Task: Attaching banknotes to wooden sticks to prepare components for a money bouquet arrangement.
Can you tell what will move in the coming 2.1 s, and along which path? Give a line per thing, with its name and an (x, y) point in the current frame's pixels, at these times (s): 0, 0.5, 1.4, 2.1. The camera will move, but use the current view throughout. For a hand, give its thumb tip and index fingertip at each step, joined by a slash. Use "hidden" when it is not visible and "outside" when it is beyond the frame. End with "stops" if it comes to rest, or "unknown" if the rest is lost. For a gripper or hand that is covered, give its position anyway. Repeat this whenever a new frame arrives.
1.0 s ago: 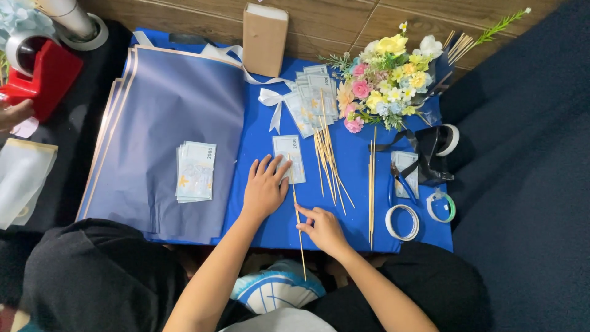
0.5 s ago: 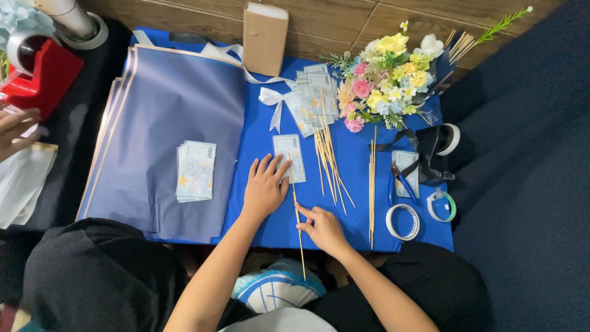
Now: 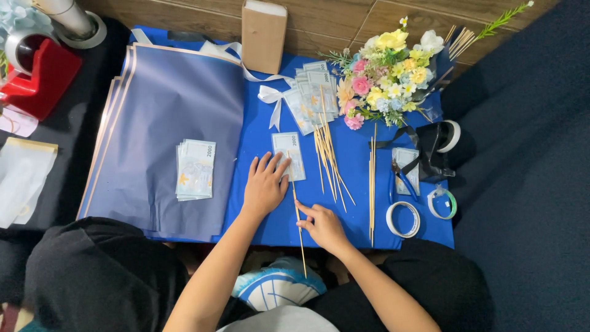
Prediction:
left hand: (286, 176)/(289, 160) (287, 176)/(290, 160) (287, 175)/(291, 161) (299, 192)/(291, 161)

